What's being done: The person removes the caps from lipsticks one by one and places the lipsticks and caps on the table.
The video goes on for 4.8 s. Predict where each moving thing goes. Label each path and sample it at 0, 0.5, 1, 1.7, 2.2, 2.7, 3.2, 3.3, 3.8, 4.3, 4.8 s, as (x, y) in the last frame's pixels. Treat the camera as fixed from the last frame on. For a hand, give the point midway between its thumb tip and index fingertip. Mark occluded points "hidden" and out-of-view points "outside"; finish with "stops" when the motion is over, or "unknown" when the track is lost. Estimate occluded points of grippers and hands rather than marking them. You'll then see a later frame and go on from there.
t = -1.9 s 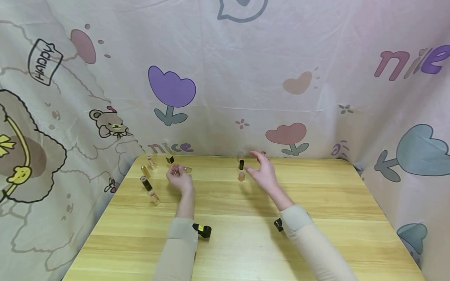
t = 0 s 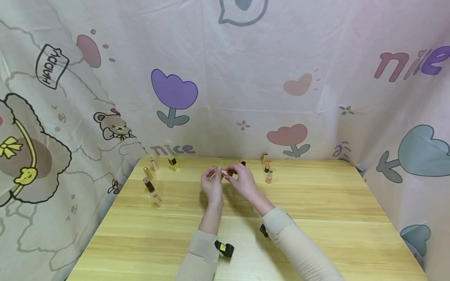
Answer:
rose-gold lipstick: (228, 173) (228, 174) (239, 172) (261, 172) (270, 181) (272, 189) stops
clear lipstick cap: (218, 172) (218, 171) (204, 168) (229, 173) (239, 179) (240, 185) stops
left hand: (212, 169) (212, 169) (197, 165) (229, 172) (239, 182) (239, 189) (239, 191) (239, 191) (223, 177) (188, 159) (164, 153)
right hand: (221, 174) (224, 174) (236, 175) (255, 174) (266, 183) (268, 193) stops

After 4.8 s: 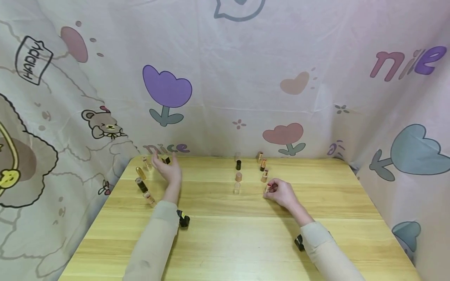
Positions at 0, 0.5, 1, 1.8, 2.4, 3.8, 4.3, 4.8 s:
square gold lipstick: hidden hidden hidden (173, 162) (190, 164) (226, 173) (229, 175) (231, 176)
square black and gold lipstick cap: (167, 160) (166, 160) (165, 159) (167, 160) (182, 164) (217, 170) stops
left hand: (158, 152) (159, 155) (158, 157) (160, 158) (173, 162) (209, 169) stops
right hand: (263, 193) (262, 192) (261, 182) (252, 171) (238, 167) (219, 174) (222, 177) (224, 177)

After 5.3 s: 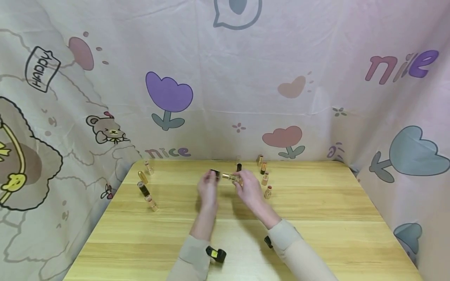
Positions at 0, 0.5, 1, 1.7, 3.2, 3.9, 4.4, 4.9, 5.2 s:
square gold lipstick: (233, 179) (253, 179) (267, 185) (274, 200) (271, 204) stops
square black and gold lipstick cap: (214, 174) (199, 171) (223, 177) (237, 198) (236, 207) stops
left hand: (204, 172) (190, 169) (218, 176) (235, 200) (232, 207) (193, 178) (140, 184) (142, 199) (144, 202)
right hand: (231, 180) (251, 181) (263, 188) (267, 205) (264, 210) stops

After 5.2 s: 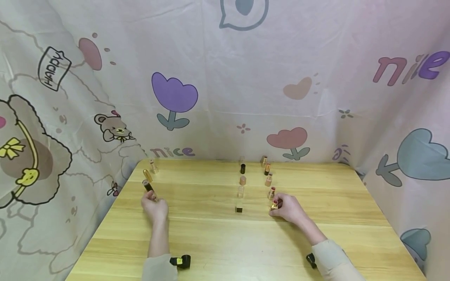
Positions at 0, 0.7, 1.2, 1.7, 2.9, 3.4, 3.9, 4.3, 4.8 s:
rose-gold lipstick: (154, 199) (160, 198) (174, 193) (191, 186) (222, 188) (225, 189) (227, 188) (233, 187) (253, 189)
clear lipstick cap: (150, 195) (154, 194) (166, 191) (182, 185) (213, 184) (216, 185) (203, 183) (209, 184) (220, 189)
left hand: (149, 199) (152, 196) (160, 189) (176, 183) (209, 182) (213, 184) (200, 181) (205, 183) (219, 189)
right hand: (268, 212) (269, 206) (271, 191) (255, 180) (218, 188) (218, 192) (224, 193) (231, 191) (248, 192)

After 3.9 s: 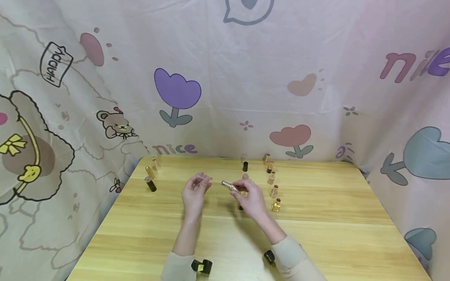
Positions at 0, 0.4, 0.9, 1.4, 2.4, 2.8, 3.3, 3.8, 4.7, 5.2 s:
rose-gold lipstick: (230, 186) (236, 185) (256, 187) (274, 199) (278, 218) stops
clear lipstick cap: (206, 180) (211, 181) (223, 186) (234, 198) (241, 217) stops
left hand: (202, 178) (208, 180) (222, 187) (234, 200) (236, 221) (237, 223) (238, 227) (236, 214) (146, 171) (139, 176)
right hand: (227, 191) (234, 189) (251, 189) (266, 201) (272, 224) stops

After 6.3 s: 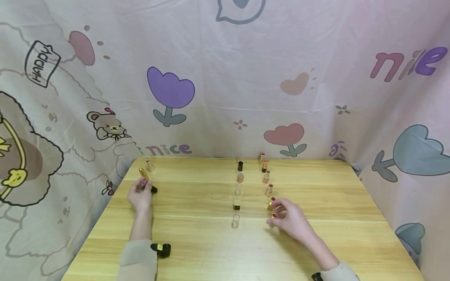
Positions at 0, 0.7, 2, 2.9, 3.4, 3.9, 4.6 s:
black lipstick: (153, 190) (174, 184) (216, 184) (218, 185) (219, 184) (219, 184) (224, 178)
smoky translucent lipstick cap: (143, 185) (163, 181) (206, 180) (208, 181) (208, 180) (208, 180) (195, 175)
left hand: (141, 181) (160, 177) (203, 177) (205, 177) (205, 177) (203, 175) (190, 170)
right hand: (266, 216) (248, 193) (211, 184) (211, 188) (212, 187) (212, 187) (220, 179)

